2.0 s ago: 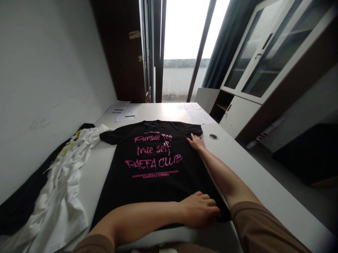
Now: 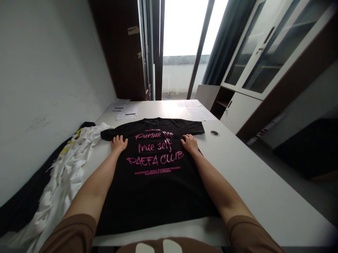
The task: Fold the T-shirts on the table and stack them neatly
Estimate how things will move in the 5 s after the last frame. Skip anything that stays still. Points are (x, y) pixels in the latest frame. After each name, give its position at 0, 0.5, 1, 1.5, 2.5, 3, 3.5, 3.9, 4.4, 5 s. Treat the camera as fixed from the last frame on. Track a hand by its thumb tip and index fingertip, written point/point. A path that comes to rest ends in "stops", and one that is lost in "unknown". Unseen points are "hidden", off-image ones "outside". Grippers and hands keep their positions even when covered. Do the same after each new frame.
left hand: (126, 140)/(122, 137) (119, 137)/(115, 136) (111, 137)/(104, 132) (105, 139)/(106, 134) (129, 134)/(127, 132) (132, 133)/(128, 129) (136, 131)/(132, 128) (140, 129)/(136, 125) (156, 137)/(156, 132) (183, 168)/(186, 157)
right hand: (182, 140)/(183, 137) (182, 140)/(183, 137) (182, 140)/(183, 137) (182, 140)/(183, 137) (194, 132)/(196, 131) (195, 132)/(194, 131) (205, 132)/(203, 131) (208, 133)/(206, 132) (188, 133)/(187, 131) (181, 135)/(183, 131)

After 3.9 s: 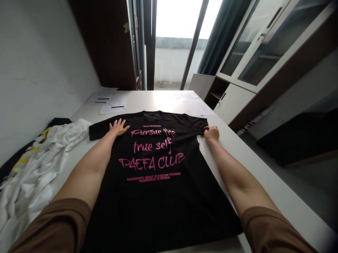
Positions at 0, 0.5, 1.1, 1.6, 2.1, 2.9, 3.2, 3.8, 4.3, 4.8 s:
left hand: (129, 126)/(125, 121) (150, 137)/(149, 130) (183, 178)/(186, 162) outside/(231, 226) (223, 247)/(226, 234) (225, 247)/(224, 243) outside/(222, 242) (189, 237)/(197, 215) (147, 145)/(144, 137) (128, 140)/(122, 134)
right hand: (208, 130)/(205, 129) (186, 131)/(185, 128) (178, 134)/(180, 127) (180, 137)/(180, 130) (187, 135)/(185, 130) (190, 136)/(188, 130) (189, 136)/(189, 130) (189, 134)/(190, 128) (179, 134)/(182, 130) (183, 135)/(187, 131)

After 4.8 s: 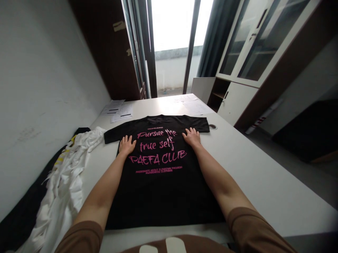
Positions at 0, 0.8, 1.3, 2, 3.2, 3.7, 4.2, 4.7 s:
left hand: (135, 140)/(131, 136) (143, 149)/(142, 142) (142, 148)/(140, 142) (142, 147)/(140, 142) (174, 137)/(173, 131) (133, 132)/(129, 130) (146, 136)/(144, 131) (148, 134)/(146, 129)
right hand: (183, 133)/(186, 129) (179, 137)/(179, 132) (156, 156)/(155, 147) (168, 142)/(168, 135) (181, 131)/(180, 129) (180, 131)/(180, 130) (178, 131)/(179, 130) (164, 131)/(166, 126)

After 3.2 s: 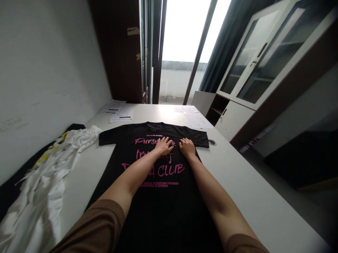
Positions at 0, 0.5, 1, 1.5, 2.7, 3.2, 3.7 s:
left hand: (173, 147)/(172, 140) (130, 136)/(127, 132) (144, 142)/(142, 136) (146, 140)/(144, 134) (131, 132)/(129, 129) (107, 135)/(102, 133) (109, 134)/(105, 133)
right hand: (180, 142)/(180, 139) (180, 142)/(179, 140) (177, 141)/(179, 141) (164, 139)/(166, 134) (180, 136)/(181, 132) (204, 140)/(207, 138) (205, 141)/(207, 138)

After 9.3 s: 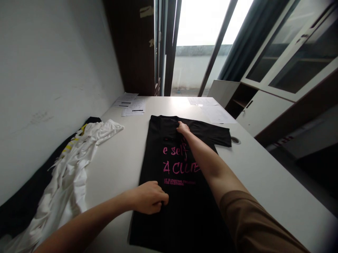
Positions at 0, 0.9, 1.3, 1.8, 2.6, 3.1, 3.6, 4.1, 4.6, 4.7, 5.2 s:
black T-shirt with pink lettering: (178, 171) (183, 172) (184, 172) (183, 173) (186, 173) (182, 172) (173, 172) stops
left hand: (159, 205)/(164, 206) (174, 211)/(182, 205) (173, 207)/(182, 189) (178, 209)/(185, 190) (247, 228)/(250, 224) (217, 212)/(222, 213) (178, 211)/(186, 214) (171, 212)/(178, 215) (174, 213)/(177, 216) (174, 206)/(177, 208) (173, 204)/(177, 205)
right hand: (176, 129)/(179, 123) (187, 121)/(186, 118) (201, 129)/(201, 128) (225, 136)/(232, 136) (221, 134)/(220, 127) (214, 122)/(215, 114) (183, 112)/(185, 109) (158, 121)/(160, 117) (158, 126)/(157, 124) (162, 126)/(161, 124) (159, 130)/(160, 129)

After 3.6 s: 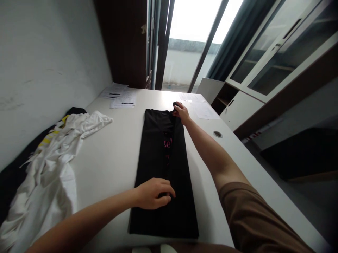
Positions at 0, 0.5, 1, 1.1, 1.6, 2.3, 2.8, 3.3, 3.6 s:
left hand: (168, 198)/(175, 199) (162, 199)/(168, 201) (165, 199)/(168, 202) (165, 193)/(168, 195) (164, 192)/(168, 192) (164, 198)/(167, 192) (164, 198)/(167, 192) (165, 197)/(171, 187) (167, 202)/(176, 186)
right hand: (174, 106)/(176, 102) (150, 114)/(152, 110) (150, 119)/(148, 117) (154, 119)/(152, 117) (150, 123)/(151, 122) (145, 128)/(146, 123) (162, 123)/(164, 120) (170, 126)/(172, 121) (170, 136)/(169, 130)

